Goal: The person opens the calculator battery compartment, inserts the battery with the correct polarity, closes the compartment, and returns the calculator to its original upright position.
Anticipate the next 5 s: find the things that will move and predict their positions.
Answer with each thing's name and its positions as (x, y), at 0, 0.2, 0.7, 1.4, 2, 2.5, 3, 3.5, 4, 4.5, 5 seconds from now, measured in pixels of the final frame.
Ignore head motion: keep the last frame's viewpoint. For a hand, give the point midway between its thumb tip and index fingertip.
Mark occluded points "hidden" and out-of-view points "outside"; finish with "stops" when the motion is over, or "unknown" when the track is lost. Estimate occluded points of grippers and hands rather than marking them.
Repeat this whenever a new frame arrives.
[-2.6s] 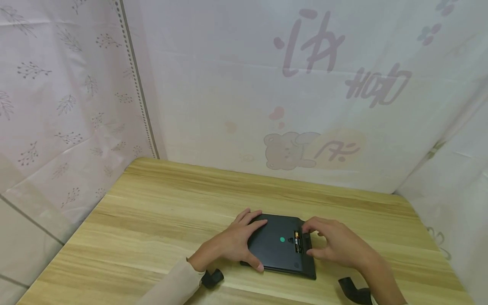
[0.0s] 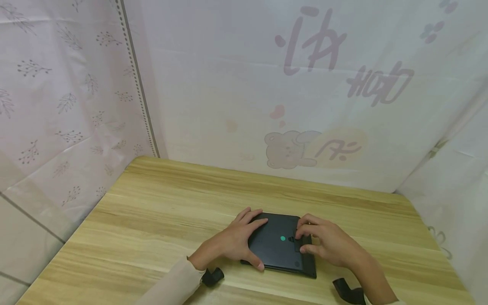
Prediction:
black calculator: (279, 243) (279, 243) (279, 243) (279, 243) (279, 243) (279, 243) (280, 242) (282, 242) (287, 238) (290, 228) (292, 220)
right hand: (305, 247) (304, 246) (305, 244) (307, 239) (307, 229) (308, 226) (313, 225) (318, 225) (322, 224) (327, 217) (333, 211)

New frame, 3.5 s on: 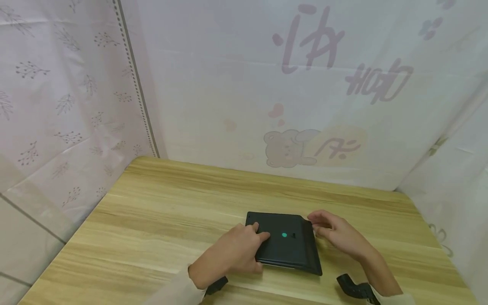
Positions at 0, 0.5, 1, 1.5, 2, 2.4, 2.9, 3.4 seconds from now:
black calculator: (282, 241) (287, 237) (290, 227) (292, 219) (292, 214) (291, 212) (291, 211) hidden
left hand: (274, 250) (282, 247) (284, 233) (281, 224) (282, 222) (283, 220) (281, 217) unknown
right hand: (318, 223) (322, 223) (327, 215) (333, 210) (335, 207) (337, 206) (339, 200) unknown

